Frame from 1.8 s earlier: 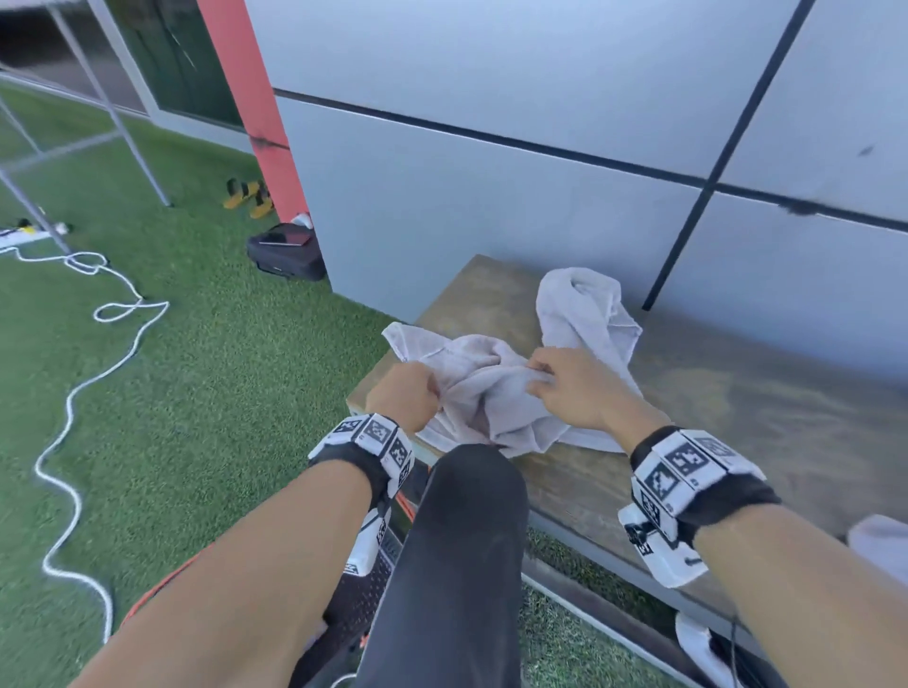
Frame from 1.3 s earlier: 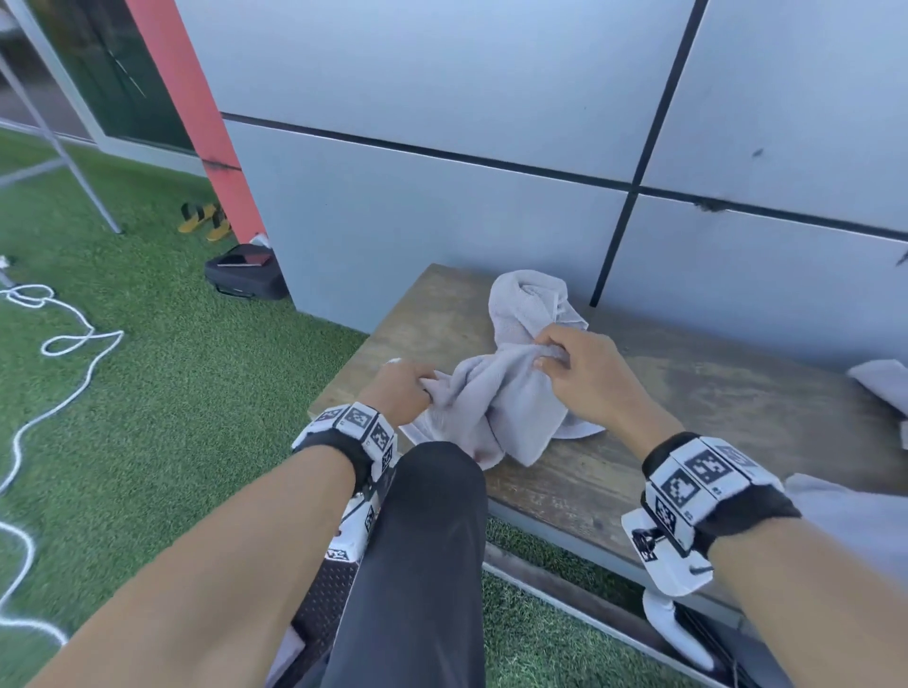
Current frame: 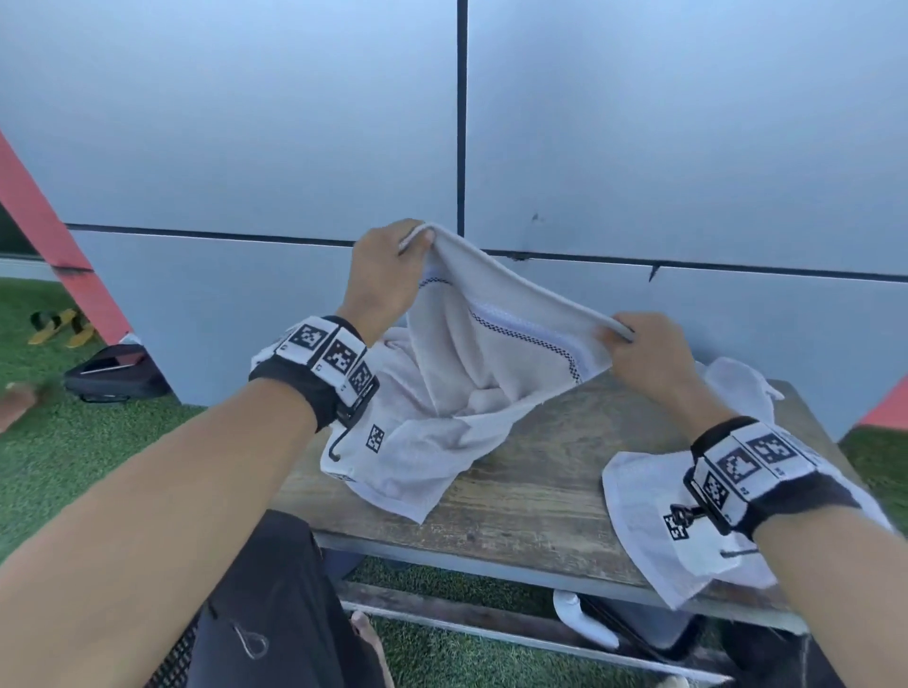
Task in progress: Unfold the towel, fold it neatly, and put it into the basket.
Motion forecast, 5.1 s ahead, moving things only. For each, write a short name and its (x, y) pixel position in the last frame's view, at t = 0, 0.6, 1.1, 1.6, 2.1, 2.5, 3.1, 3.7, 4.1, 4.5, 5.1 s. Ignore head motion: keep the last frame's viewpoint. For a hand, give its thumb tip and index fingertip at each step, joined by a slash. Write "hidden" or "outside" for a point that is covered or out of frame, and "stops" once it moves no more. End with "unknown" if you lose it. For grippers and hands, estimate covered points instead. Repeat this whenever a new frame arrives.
light gray towel with checkered stripe: (490, 348) (469, 430) (463, 449) (537, 338) (523, 432) (528, 415) (532, 414) (519, 416) (548, 343) (544, 272) (540, 258)
left hand: (421, 231)/(425, 258) (416, 397)/(400, 412) (432, 435)/(414, 438) (471, 318)/(464, 340) (506, 410)/(488, 416) (514, 416)/(510, 425) (454, 398)/(453, 411) (499, 423)/(506, 427) (531, 327)/(537, 335) (470, 227)/(474, 230) (469, 203)/(477, 202)
right hand: (611, 336)/(621, 355) (539, 401)/(545, 421) (483, 442)/(505, 448) (594, 341)/(598, 353) (574, 386)/(579, 403) (558, 374)/(582, 398) (622, 396)/(624, 410) (538, 415)/(542, 428) (562, 329)/(560, 335) (636, 229)/(636, 234) (630, 214)/(625, 215)

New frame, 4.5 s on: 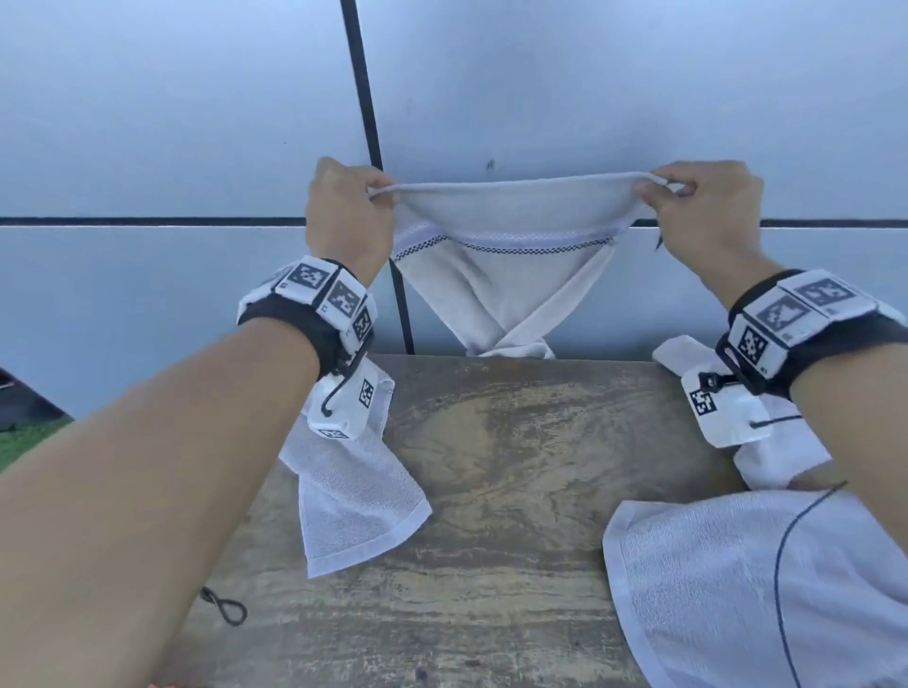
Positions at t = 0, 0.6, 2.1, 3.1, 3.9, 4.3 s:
light gray towel with checkered stripe: (508, 255) (499, 237) (504, 418) (550, 607) (504, 537) (505, 481)
left hand: (387, 190)/(396, 194) (375, 153)/(388, 149) (345, 426)/(375, 419) (324, 518)/(334, 534) (365, 411)/(376, 429) (400, 354)/(406, 363)
right hand: (647, 178)/(644, 186) (640, 155)/(633, 159) (669, 441)/(657, 442) (864, 593)/(808, 586) (659, 422)/(663, 449) (616, 365)/(633, 383)

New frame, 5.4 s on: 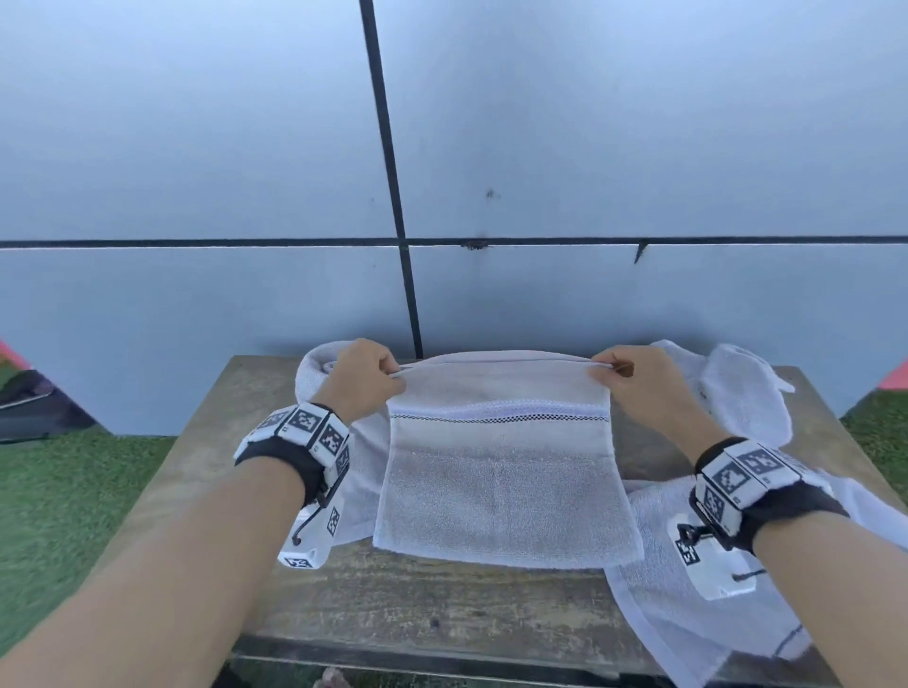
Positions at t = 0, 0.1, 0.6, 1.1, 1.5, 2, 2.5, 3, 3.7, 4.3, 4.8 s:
light gray towel with checkered stripe: (502, 461) (502, 467) (504, 529) (482, 574) (490, 550) (506, 551) (508, 553) (503, 556) (499, 561) (502, 566) (520, 529)
left hand: (397, 386)/(392, 389) (386, 397)/(377, 401) (370, 509)/(358, 513) (541, 562)/(525, 554) (516, 524)/(510, 535) (559, 534)/(550, 536) (526, 501)/(524, 501) (524, 498)/(513, 508) (526, 506)/(515, 515) (541, 526)/(518, 525) (481, 523)/(473, 527)
right hand: (593, 370)/(591, 378) (601, 373)/(597, 380) (595, 482)/(586, 485) (530, 567)/(524, 562) (535, 511)/(527, 501) (567, 517)/(548, 513) (545, 500)/(537, 494) (546, 498)/(535, 495) (532, 505)/(526, 493) (541, 504)/(529, 507) (600, 474)/(590, 472)

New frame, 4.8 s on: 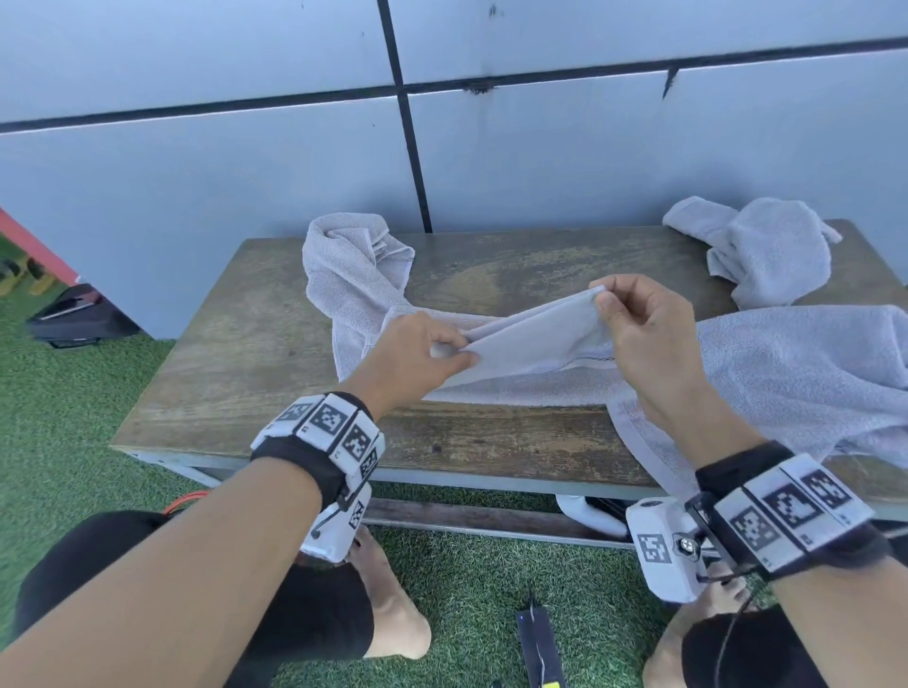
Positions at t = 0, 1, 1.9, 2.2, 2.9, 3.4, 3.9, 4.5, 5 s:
light gray towel with checkered stripe: (518, 355) (504, 363) (502, 364) (498, 363) (504, 305) (493, 153) (489, 331) (488, 338) (496, 340)
left hand: (478, 350)/(472, 358) (411, 387)/(402, 392) (370, 410)/(375, 402) (375, 403)/(373, 400) (346, 239)/(340, 241) (317, 25)/(316, 34) (345, 329)/(313, 341) (377, 283)/(364, 295) (405, 289)/(401, 293)
right hand: (602, 295)/(591, 293) (617, 313)/(605, 312) (620, 321)/(606, 319) (619, 320)/(605, 320) (689, 177)/(674, 173) outside (666, 313)/(664, 337) (626, 284)/(627, 297) (609, 292)/(610, 293)

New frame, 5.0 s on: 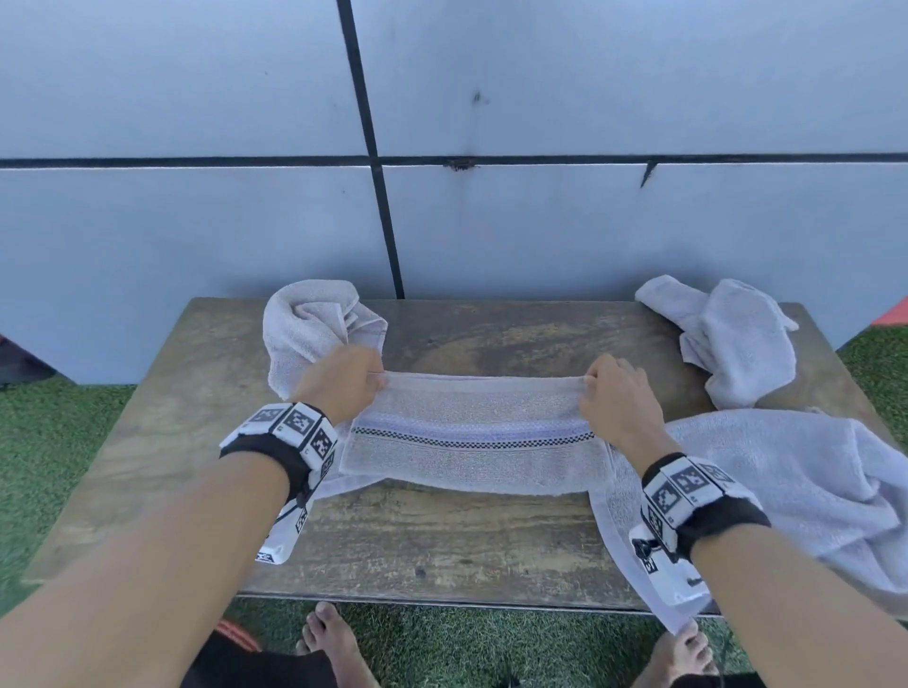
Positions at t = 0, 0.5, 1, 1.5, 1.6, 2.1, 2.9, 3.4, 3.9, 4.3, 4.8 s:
light gray towel with checkered stripe: (478, 433) (477, 429) (496, 367) (492, 448) (493, 450) (495, 449) (492, 442) (492, 444) (489, 430) stops
left hand: (381, 376)/(376, 380) (378, 369)/(373, 367) (330, 382)/(333, 382) (377, 450)/(355, 465) (375, 441)/(350, 471) (378, 360)/(375, 369) (362, 437)/(344, 425) (360, 429)/(353, 418) (484, 429)/(481, 388) (459, 422)/(453, 382) (439, 416)/(429, 378)
right hand: (592, 384)/(592, 384) (582, 380)/(590, 379) (642, 395)/(641, 379) (609, 485)/(639, 513) (609, 488)/(638, 513) (622, 412)/(637, 421) (612, 488)/(632, 485) (616, 489)/(639, 480) (498, 433)/(502, 389) (499, 436)/(518, 389) (535, 436)/(570, 395)

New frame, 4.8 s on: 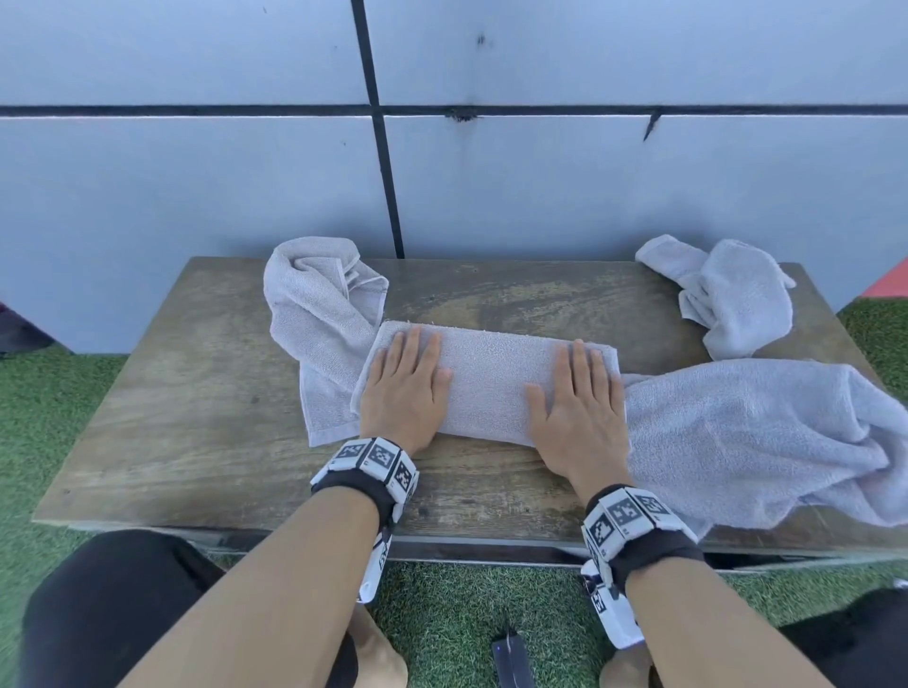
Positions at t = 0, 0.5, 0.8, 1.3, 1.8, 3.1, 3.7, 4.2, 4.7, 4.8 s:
light gray towel with checkered stripe: (490, 383) (496, 385) (485, 374) (490, 373) (509, 378) (491, 424) (491, 417) stops
left hand: (441, 366)/(431, 331) (429, 360)/(394, 320) (421, 347)/(397, 327) (406, 402)/(391, 354) (435, 426)/(446, 385) (444, 378)/(433, 405) (439, 358)/(430, 385) (487, 422)/(474, 376) (482, 406)/(466, 362) (470, 409)/(449, 363)
right hand: (536, 384)/(570, 346) (575, 372)/(623, 365) (585, 341)/(590, 329) (495, 406)/(469, 372) (500, 432)/(492, 438) (539, 387)/(549, 411) (535, 371)/(546, 394) (502, 420)/(500, 377) (496, 407)/(505, 366) (500, 414)/(520, 389)

